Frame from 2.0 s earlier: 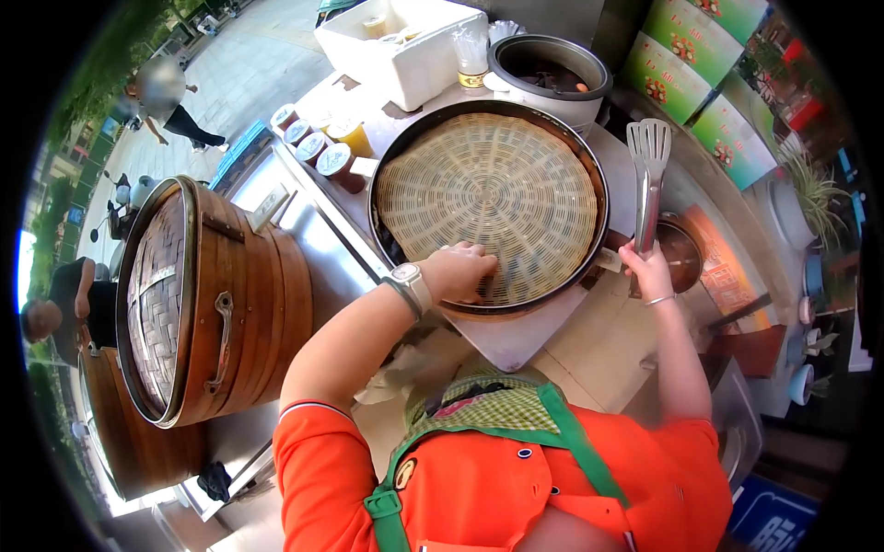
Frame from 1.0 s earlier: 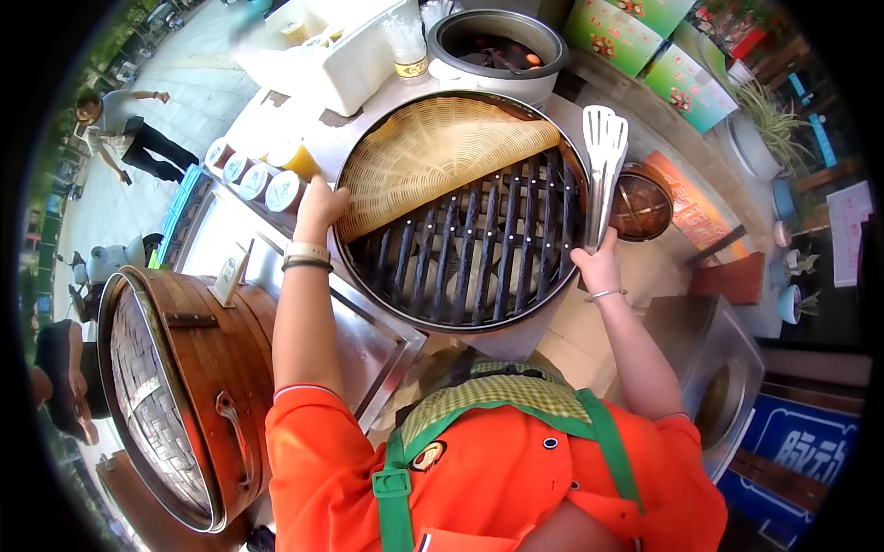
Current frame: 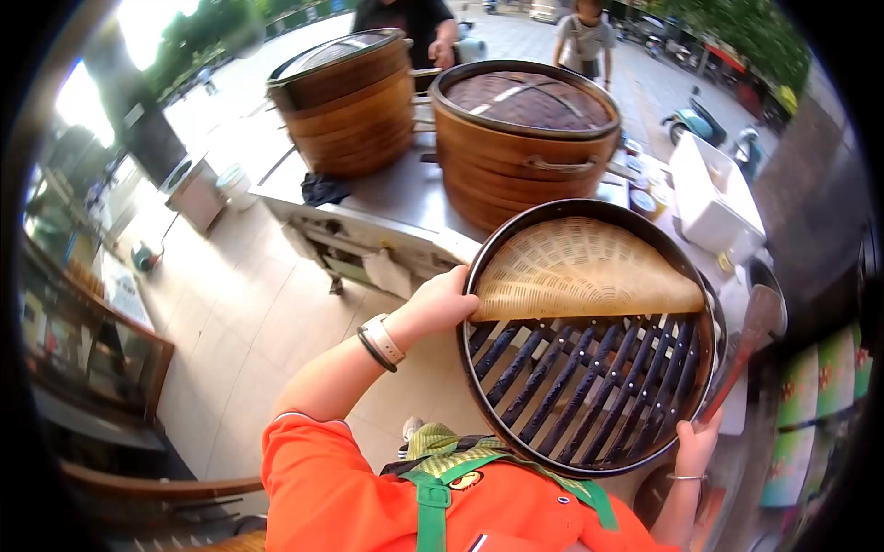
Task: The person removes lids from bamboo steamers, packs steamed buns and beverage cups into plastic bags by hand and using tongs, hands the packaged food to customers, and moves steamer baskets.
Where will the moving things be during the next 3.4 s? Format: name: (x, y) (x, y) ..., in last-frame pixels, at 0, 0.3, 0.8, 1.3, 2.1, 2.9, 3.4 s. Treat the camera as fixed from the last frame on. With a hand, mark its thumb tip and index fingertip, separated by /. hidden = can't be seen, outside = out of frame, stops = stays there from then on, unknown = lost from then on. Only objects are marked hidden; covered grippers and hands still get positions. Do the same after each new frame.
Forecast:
empty bamboo steamer basket: (590, 338) (304, 317) (155, 278) (107, 254) (88, 216) (63, 263) (64, 259)
woven steamer liner mat: (580, 272) (282, 269) (151, 268) (107, 257) (86, 216) (57, 264) (60, 258)
metal tongs: (736, 362) (466, 255) (198, 208) (128, 203) (104, 174) (54, 249) (66, 254)
left hand: (471, 300)/(470, 278) (225, 324)/(232, 315) (130, 314)/(133, 310) (96, 293)/(96, 292) (76, 235)/(76, 240) (54, 271)/(55, 278) (68, 265)/(65, 269)
right hand: (685, 424)/(712, 395) (446, 352)/(468, 306) (205, 244)/(208, 227) (134, 221)/(136, 213) (110, 187)/(110, 184) (61, 251)/(61, 252) (67, 247)/(67, 249)

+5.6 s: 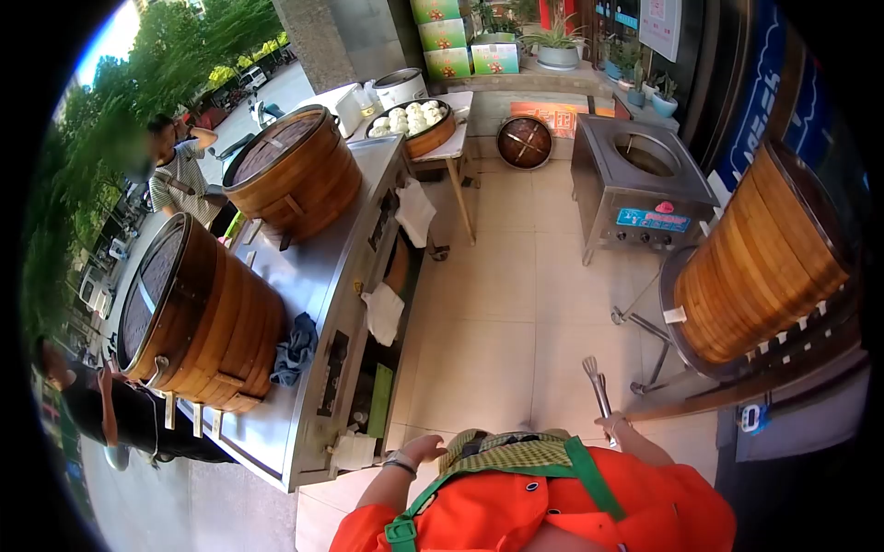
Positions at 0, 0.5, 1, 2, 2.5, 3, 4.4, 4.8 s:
metal tongs: (601, 396) (525, 223) (478, 123) (297, 93) (442, 48) (464, 62) (485, 92) (475, 81)
dark woven bamboo steamer lid: (276, 152) (276, 152) (276, 152) (281, 135) (380, 75) (408, 85) (404, 110) (404, 110)
left hand: (446, 451)/(441, 442) (437, 276)/(435, 273) (403, 144)/(402, 142) (301, 106)/(303, 110) (391, 77)/(387, 79) (405, 95)/(401, 97) (362, 135)/(365, 142) (360, 127)/(362, 133)
right hand: (593, 422)/(601, 427) (522, 247)/(537, 243) (474, 143)/(485, 138) (317, 106)/(315, 105) (442, 73)/(442, 66) (464, 86)/(468, 78) (466, 106)/(464, 112) (471, 99)/(473, 100)

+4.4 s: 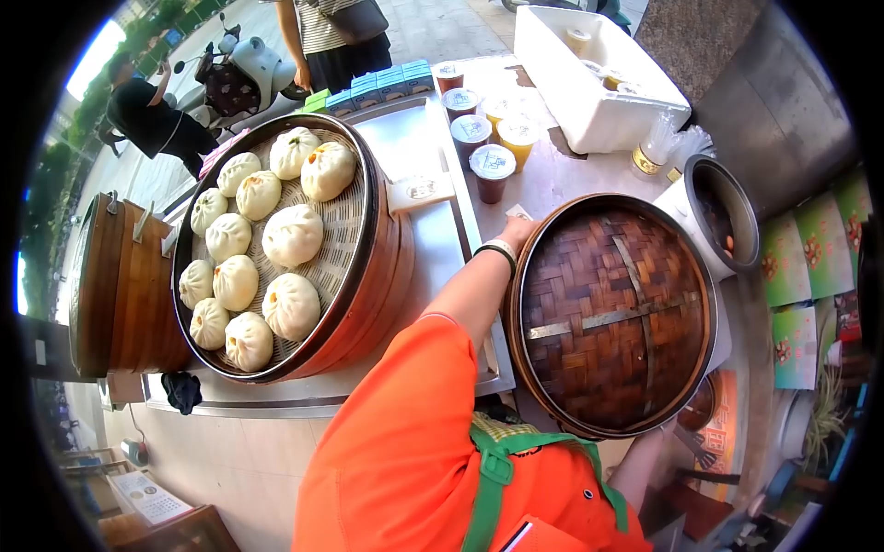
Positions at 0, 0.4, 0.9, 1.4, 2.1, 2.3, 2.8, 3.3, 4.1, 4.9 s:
metal tongs: (695, 444) (718, 427) (382, 420) (247, 378) (238, 361) stops
clear plastic bag: hidden hidden hidden (282, 403) (234, 452) (239, 448) (221, 427) (230, 430) (221, 437) (240, 231)
left hand: (545, 224)/(540, 231) (531, 242)/(529, 243) (353, 418)/(360, 417) (287, 402)/(293, 402) (232, 459)/(239, 463) (236, 449)/(241, 453) (227, 440)/(229, 432) (231, 437)/(236, 439) (176, 442)/(189, 437) (220, 293)/(223, 291)
right hand: (677, 398)/(670, 387) (683, 418)/(684, 418) (445, 490)/(452, 451) (257, 398)/(259, 381) (233, 446)/(241, 443) (234, 445)/(243, 445) (235, 441)/(241, 439) (237, 445)/(246, 443) (268, 403)/(273, 408) (318, 255)/(268, 223)

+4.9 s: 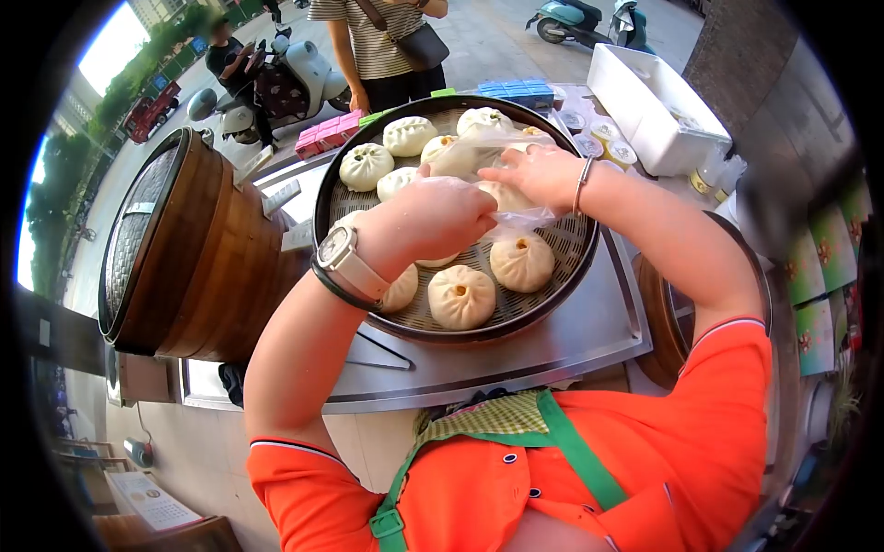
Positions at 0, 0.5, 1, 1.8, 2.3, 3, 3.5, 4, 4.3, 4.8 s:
metal tongs: (378, 355) (378, 355) (378, 355) (378, 355) (378, 355) (378, 355) (378, 355) (594, 345) (785, 358) (619, 365)
clear plastic bag: (490, 172) (410, 153) (409, 144) (397, 147) (376, 159) (338, 164) (321, 172) (313, 171) (309, 170) (302, 169)
oval white steamed bun: (506, 195) (415, 138) (419, 118) (401, 140) (376, 177) (333, 165) (317, 177) hidden hidden hidden
oval white steamed bun: (399, 184) (399, 184) (411, 159) (382, 179) (365, 197) hidden hidden hidden hidden hidden
left hand: (484, 224)/(472, 226) (393, 154)/(388, 158) (401, 173)/(393, 155) (356, 170)/(355, 161) (337, 68)/(346, 61) (317, 145)/(319, 145) (312, 135)/(314, 127) (470, 95)/(483, 77) (688, 288)/(676, 262) (591, 417)/(589, 413)
right hand: (552, 214)/(496, 178) (453, 155)/(413, 117) (435, 128)/(423, 100) (412, 99)/(413, 108) (342, 59)/(338, 51) (434, 387)/(419, 373) (360, 373)/(346, 338) (605, 396)/(621, 375) (753, 375)/(764, 380) (658, 418)/(663, 374)

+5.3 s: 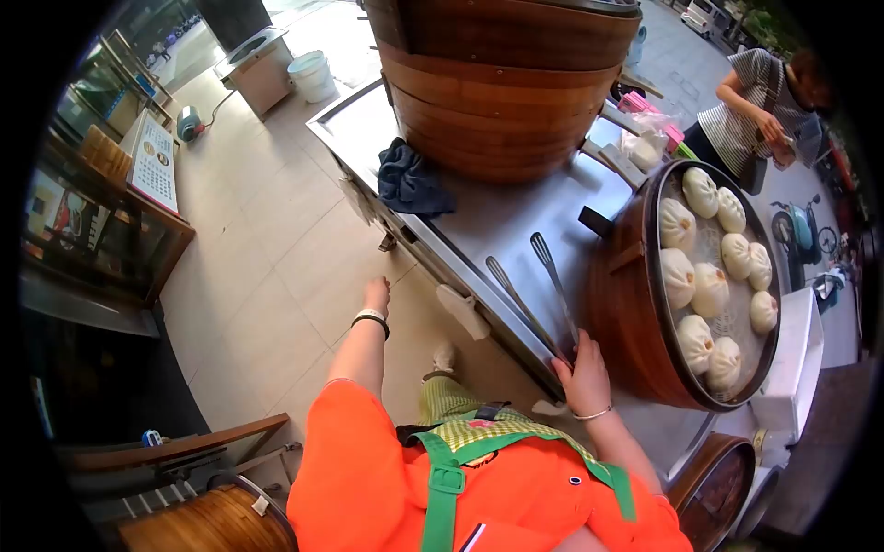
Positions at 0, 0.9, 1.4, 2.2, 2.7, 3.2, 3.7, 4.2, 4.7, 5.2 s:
metal tongs: (543, 304) (523, 260) stops
clear plastic bag: hidden (335, 195) (444, 249) (663, 456) (683, 461) (703, 458) (704, 455) (707, 441) (664, 437) (692, 439)
sealed cup of dark red drink: (745, 378) (745, 378) (745, 378) (745, 378) (745, 378) (744, 367) (768, 434) (714, 438) (646, 431) (675, 434)
left hand: (384, 278)/(387, 280) (334, 213)/(337, 222) (427, 276)/(424, 268) (655, 455)/(654, 444) (692, 456)/(691, 454) (702, 440)/(702, 433) (709, 430)/(704, 431) (716, 422)/(716, 422) (648, 440)/(663, 426) (692, 422)/(688, 424)
right hand: (557, 366)/(580, 336) (481, 241)/(484, 211) (446, 257)/(454, 266) (689, 451)/(687, 461) (674, 477)/(678, 460) (739, 366)/(754, 367) (788, 440)/(785, 430) (730, 455)/(742, 431) (776, 441)/(780, 442) (813, 450)/(818, 448)

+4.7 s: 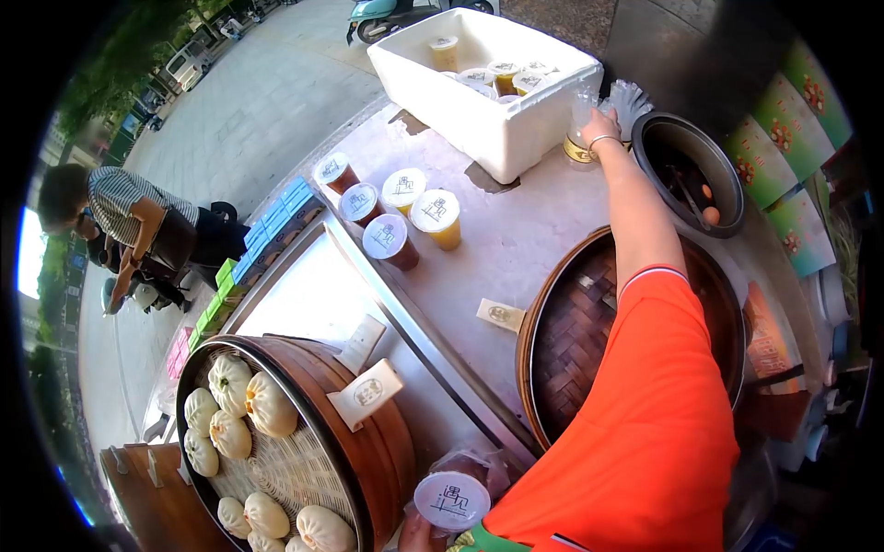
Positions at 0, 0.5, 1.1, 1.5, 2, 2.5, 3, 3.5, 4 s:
clear plastic bag: (470, 476) (466, 478) (444, 510) (442, 533) (441, 546) hidden (117, 446) (181, 387) (167, 417)
sealed cup of dark red drink: (453, 497) (455, 492) (451, 499) (445, 523) (440, 540) hidden (124, 461) (184, 387) (172, 419)
wrapped drinking straw: hidden (601, 84) (420, 479) hidden hidden hidden hidden hidden hidden
left hand: (447, 526)/(437, 505) (421, 512)/(433, 495) (406, 528)/(415, 507) (413, 547)/(425, 539) outside unknown
right hand: (588, 126)/(593, 112) (623, 80)/(622, 54) outside (494, 524)/(475, 506) (478, 506)/(476, 509) outside outside outside outside

